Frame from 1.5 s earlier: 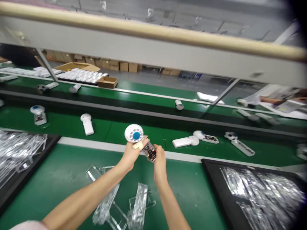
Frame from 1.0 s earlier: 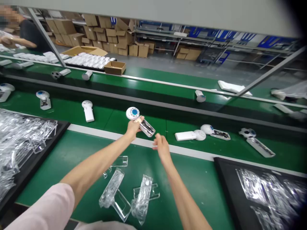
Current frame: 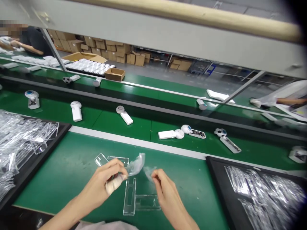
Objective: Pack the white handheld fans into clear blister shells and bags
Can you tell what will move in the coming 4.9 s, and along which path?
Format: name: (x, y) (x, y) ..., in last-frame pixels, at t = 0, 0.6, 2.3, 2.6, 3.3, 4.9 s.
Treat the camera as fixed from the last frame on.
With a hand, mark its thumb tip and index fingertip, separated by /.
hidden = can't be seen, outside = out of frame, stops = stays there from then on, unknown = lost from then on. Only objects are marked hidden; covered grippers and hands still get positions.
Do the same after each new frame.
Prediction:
white handheld fan: (171, 134) (171, 134) (171, 134) (171, 134) (140, 119) (106, 119)
clear plastic bag: (135, 166) (110, 175) hidden hidden hidden hidden
clear plastic bag: (151, 176) (128, 194) hidden hidden hidden hidden
clear plastic shell: (118, 161) (118, 161) (118, 161) (118, 161) (159, 158) (123, 140)
left hand: (124, 172)/(126, 177) (117, 160)/(115, 161) unknown
right hand: (156, 175)/(153, 179) (156, 165)/(150, 167) (123, 169)/(116, 162) (136, 177)/(132, 158) (159, 155)/(160, 146) (133, 129)/(127, 136)

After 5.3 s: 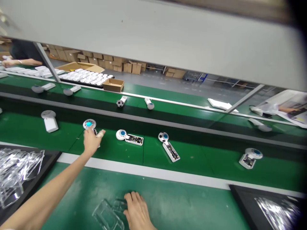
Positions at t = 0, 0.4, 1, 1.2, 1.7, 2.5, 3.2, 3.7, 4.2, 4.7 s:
white handheld fan: (92, 130) (57, 153) (57, 153) (57, 153) (57, 153) (57, 153) hidden hidden hidden hidden
white handheld fan: (130, 137) (127, 136) (146, 164) (147, 166) (136, 183) (100, 124) (100, 124) hidden hidden hidden
white handheld fan: (250, 158) (250, 158) (250, 158) (250, 158) (250, 158) (250, 158) (250, 158) (211, 157) (234, 177) outside
clear plastic shell: (120, 206) (146, 195) (152, 179) (161, 189) (165, 199) hidden hidden hidden hidden hidden
clear plastic shell: hidden hidden hidden hidden hidden outside outside outside (252, 214) (260, 228)
left hand: (106, 130)/(95, 126) (127, 129)/(121, 126) (154, 153)/(145, 148) (158, 164)/(146, 149) (162, 194)/(153, 176) (107, 164)/(103, 150) outside/(242, 225) (220, 151)/(210, 144) (239, 161)/(215, 149) (276, 201)/(242, 187)
right hand: (130, 211)/(124, 202) (149, 198)/(144, 184) (150, 182)/(153, 163) (156, 189)/(160, 168) (179, 176)/(163, 180) outside outside/(218, 224) unknown

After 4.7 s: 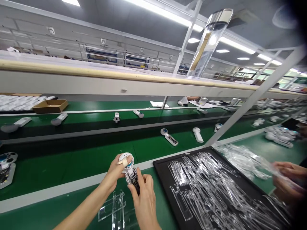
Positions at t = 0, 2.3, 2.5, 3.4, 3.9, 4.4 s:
left hand: (133, 155)/(130, 156) outside outside unknown
right hand: (131, 181)/(137, 165) outside outside outside outside outside

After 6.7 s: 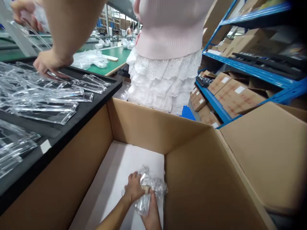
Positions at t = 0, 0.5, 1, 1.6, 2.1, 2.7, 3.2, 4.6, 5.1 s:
bundle of bagged clear shells: (146, 190) (151, 222) hidden hidden hidden hidden hidden hidden hidden
left hand: (149, 194)/(144, 181) outside/(119, 190) unknown

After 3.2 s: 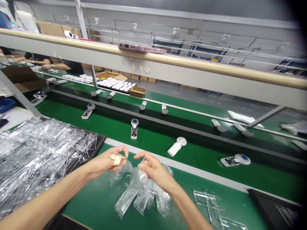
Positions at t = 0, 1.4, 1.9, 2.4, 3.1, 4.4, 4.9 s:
white handheld fan: (177, 146) (177, 146) (152, 140) (147, 142) (153, 145) (124, 127) (113, 125)
white handheld fan: (235, 160) (235, 160) (235, 160) (235, 160) (235, 160) (235, 160) (183, 132)
clear plastic shell: hidden hidden (178, 174) (173, 167) (165, 155) hidden hidden
right hand: (139, 165)/(136, 160) (142, 164)/(141, 171) (178, 173)/(173, 171) unknown

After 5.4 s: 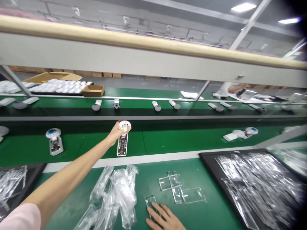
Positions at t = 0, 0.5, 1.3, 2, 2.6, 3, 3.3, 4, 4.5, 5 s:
white handheld fan: (123, 138) hidden (57, 175) (89, 138) (55, 149) stops
clear plastic shell: (152, 206) (117, 171) (121, 162) hidden hidden hidden hidden hidden hidden hidden
clear plastic bag: hidden hidden hidden (102, 182) (98, 180) (80, 202) (42, 220) outside outside outside
clear plastic bag: hidden hidden hidden (127, 192) (137, 199) (87, 229) (54, 205) hidden hidden hidden
clear plastic bag: hidden hidden hidden hidden hidden hidden hidden (107, 223) (106, 213) (100, 218)
left hand: (131, 127)/(126, 121) (112, 148)/(110, 145) (114, 155)/(114, 148) (98, 143)/(93, 140) (93, 177)/(97, 177) (66, 193)/(71, 192) (37, 227)/(36, 222) outside/(59, 229) outside outside
right hand: outside/(144, 220) (120, 180)/(122, 160) (136, 147)/(126, 156) (131, 203)/(134, 197) (146, 210)/(150, 225) (102, 210)/(109, 227) (64, 190)/(65, 205) (111, 207)/(106, 214) (108, 204)/(107, 208) (100, 207)/(105, 205)

